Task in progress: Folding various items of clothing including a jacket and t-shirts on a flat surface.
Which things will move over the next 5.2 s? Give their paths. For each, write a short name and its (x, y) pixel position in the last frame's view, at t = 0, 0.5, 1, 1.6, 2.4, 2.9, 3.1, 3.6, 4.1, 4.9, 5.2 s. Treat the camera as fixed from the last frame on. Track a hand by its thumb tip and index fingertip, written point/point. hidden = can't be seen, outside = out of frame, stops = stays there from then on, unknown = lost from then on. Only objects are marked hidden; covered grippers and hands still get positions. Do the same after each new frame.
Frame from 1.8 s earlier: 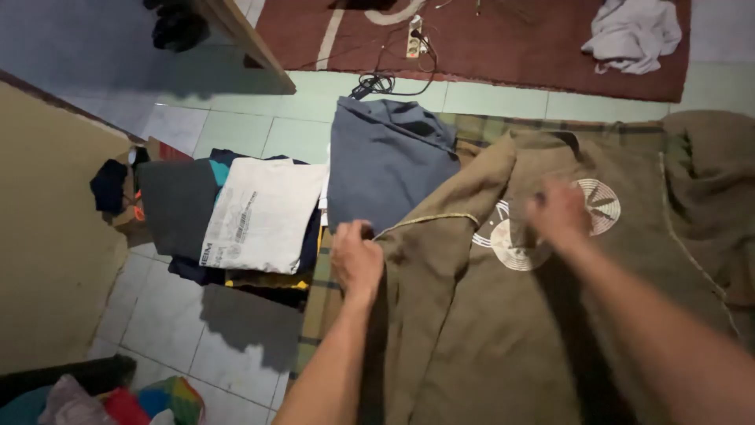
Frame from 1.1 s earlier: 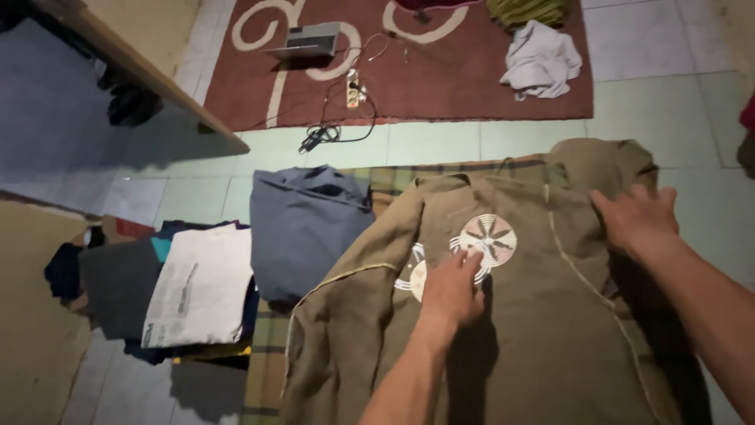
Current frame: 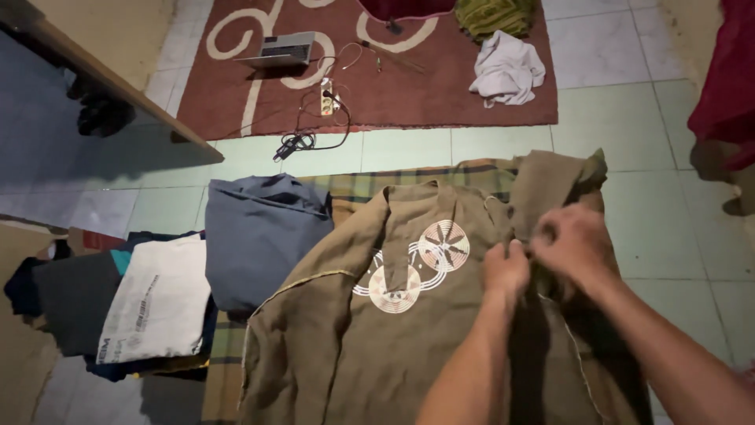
olive-brown long-sleeved jacket: (419, 336) (424, 335) (415, 335) (415, 359) (428, 371) (439, 368) (434, 368) (428, 365) (418, 380) (422, 385) (431, 372)
left hand: (516, 241)/(510, 249) (535, 248)/(529, 255) (526, 255)/(516, 246) (466, 316)/(460, 312) (439, 339)/(447, 346) (470, 355)/(467, 341) (480, 378)/(476, 371) (480, 411)/(490, 407) outside outside outside
right hand: (531, 250)/(539, 233) (610, 184)/(610, 191) (634, 161)/(620, 141) (532, 395)/(521, 399) outside/(500, 422) outside outside outside/(493, 424) outside outside outside

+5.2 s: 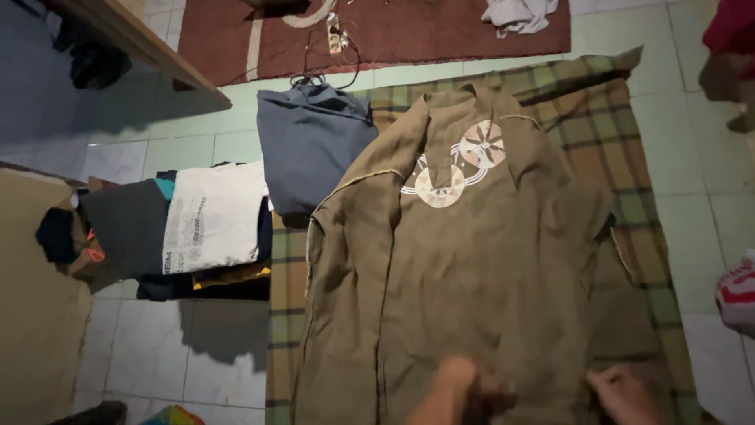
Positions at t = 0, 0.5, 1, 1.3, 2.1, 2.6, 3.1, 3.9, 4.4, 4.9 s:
olive-brown long-sleeved jacket: (460, 281) (473, 255) (474, 244) (476, 236) (499, 233) (501, 210) (486, 243) (475, 277) (472, 276) (475, 270)
left hand: (499, 356)/(481, 345) (523, 176)/(496, 153) (540, 116)/(504, 102) (542, 93)/(509, 71) (558, 125)/(549, 94) (488, 164)/(472, 134) (472, 265)/(461, 231) (427, 409)/(424, 372) (356, 391)/(341, 375) (349, 380)/(313, 367)
right hand: (592, 371)/(608, 378) (592, 187)/(628, 164) (616, 167)/(615, 161) (611, 159)/(631, 144) (663, 152)/(686, 148) (570, 162)/(578, 129) (505, 277)/(503, 241) (510, 398)/(505, 357) (543, 386)/(548, 354) (527, 368)/(532, 340)

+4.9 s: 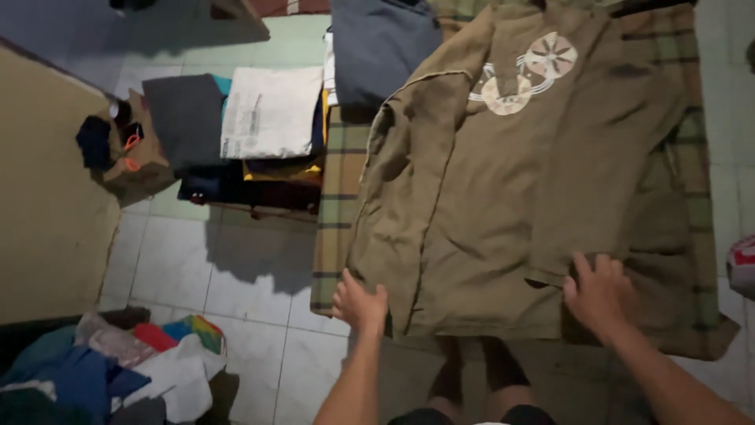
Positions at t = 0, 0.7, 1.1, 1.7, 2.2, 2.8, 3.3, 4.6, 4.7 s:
olive-brown long-sleeved jacket: (525, 179) (527, 200) (524, 194) (559, 200) (562, 186) (552, 170) (556, 181) (570, 181) (571, 179)
left hand: (380, 287)/(344, 271) (403, 289)/(388, 264) (459, 292)/(450, 274) (535, 298)/(531, 277) (468, 215)/(465, 201) (452, 109)/(408, 72) (430, 116)/(399, 109) (522, 68)/(503, 62) (525, 65)/(508, 59)
right hand: (568, 282)/(576, 255) (485, 236)/(490, 222) (421, 246)/(433, 222) (504, 255)/(505, 247) (504, 254)/(508, 246) (510, 272)/(522, 253) (514, 279)/(510, 255) (541, 293)/(547, 273) (543, 292)/(548, 272)

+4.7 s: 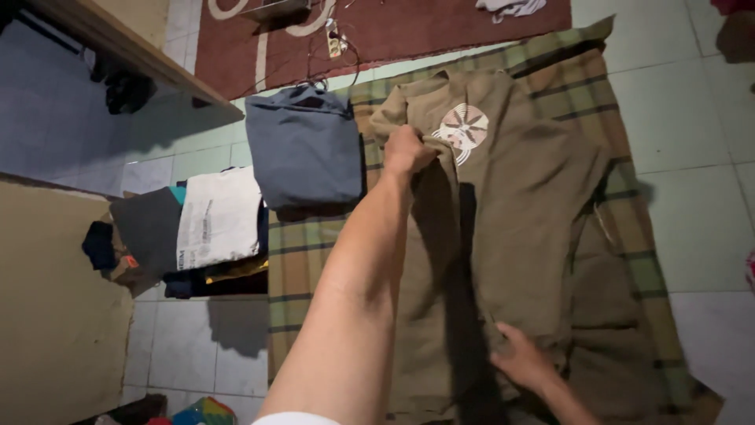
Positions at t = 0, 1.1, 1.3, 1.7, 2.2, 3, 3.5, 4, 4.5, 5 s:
olive-brown long-sleeved jacket: (498, 242) (543, 244) (545, 254) (542, 264) (550, 256) (553, 257) (559, 257) (549, 249) (556, 252) (553, 256)
left hand: (435, 150)/(423, 144) (583, 161)/(574, 115) (574, 198)/(571, 147) (532, 310)/(530, 268) (530, 367)/(527, 323) (502, 411)/(511, 376) (497, 385)/(497, 367) (505, 380)/(507, 364) (524, 399)/(530, 374) outside/(536, 396)
right hand: (490, 349)/(500, 325) (632, 315)/(652, 276) (610, 302)/(616, 262) (562, 335)/(567, 292) (561, 375)/(562, 324) (589, 397)/(540, 367) (594, 389)/(576, 365) (589, 387)/(570, 361) (599, 403)/(589, 380) outside/(639, 411)

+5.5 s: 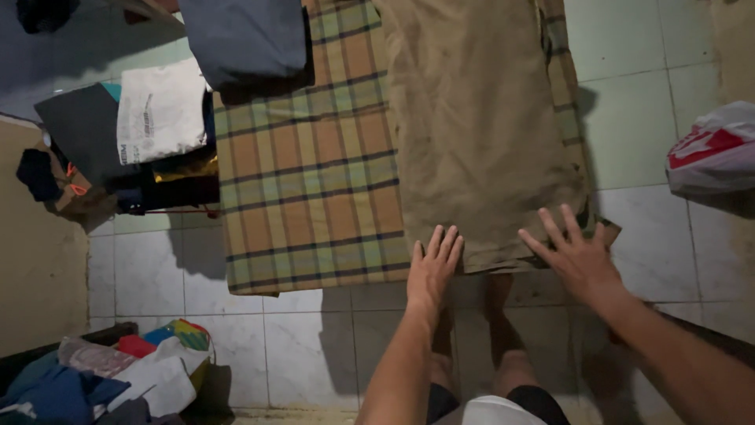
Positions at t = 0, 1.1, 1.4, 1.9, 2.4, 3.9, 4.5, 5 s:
olive-brown long-sleeved jacket: (484, 112) (480, 120) (480, 120) (470, 137) (455, 92) (445, 66) (447, 62) (447, 47)
left hand: (438, 271)/(460, 235) (427, 273)/(441, 251) (426, 269)/(436, 261) (418, 273)/(420, 266) (408, 207)/(408, 192) (386, 104)/(389, 106) (382, 89)/(380, 97) (382, 58)/(377, 72)
right hand: (563, 270)/(524, 232) (563, 252)/(527, 231) (559, 258)/(546, 238) (554, 256)/(544, 237) (539, 195)/(533, 176) (516, 88)/(510, 85) (509, 75)/(508, 66) (508, 49)/(508, 44)

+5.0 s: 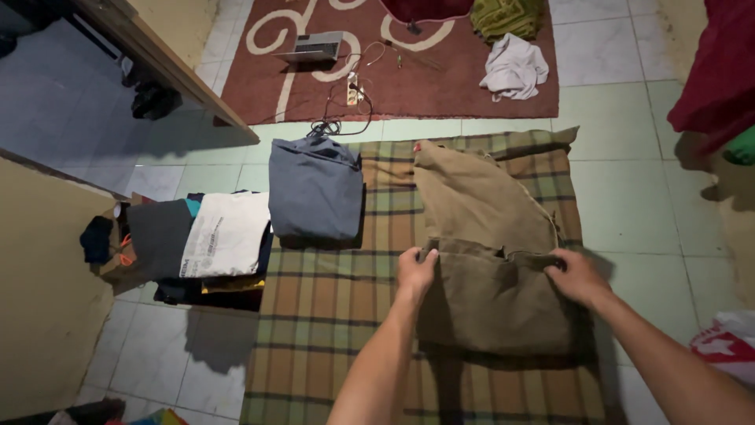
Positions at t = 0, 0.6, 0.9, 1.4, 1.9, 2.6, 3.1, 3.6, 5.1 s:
olive-brown long-sleeved jacket: (492, 254) (490, 264) (488, 273) (494, 284) (497, 281) (499, 273) (490, 272) (483, 248) (490, 308)
left hand: (436, 251)/(429, 259) (437, 341)/(421, 314) (431, 344)/(421, 340) (431, 360)/(424, 347) (429, 356)/(417, 341) (453, 226)/(442, 202) (468, 244)/(450, 216) (467, 230)/(449, 202) (438, 274)/(437, 274)
right hand: (546, 269)/(546, 261) (541, 330)/(565, 289) (545, 343)/(567, 325) (557, 364)/(565, 345) (558, 366)/(583, 349) (530, 235)/(542, 201) (494, 228)/(512, 195) (489, 212)/(511, 178) (508, 265)/(509, 238)

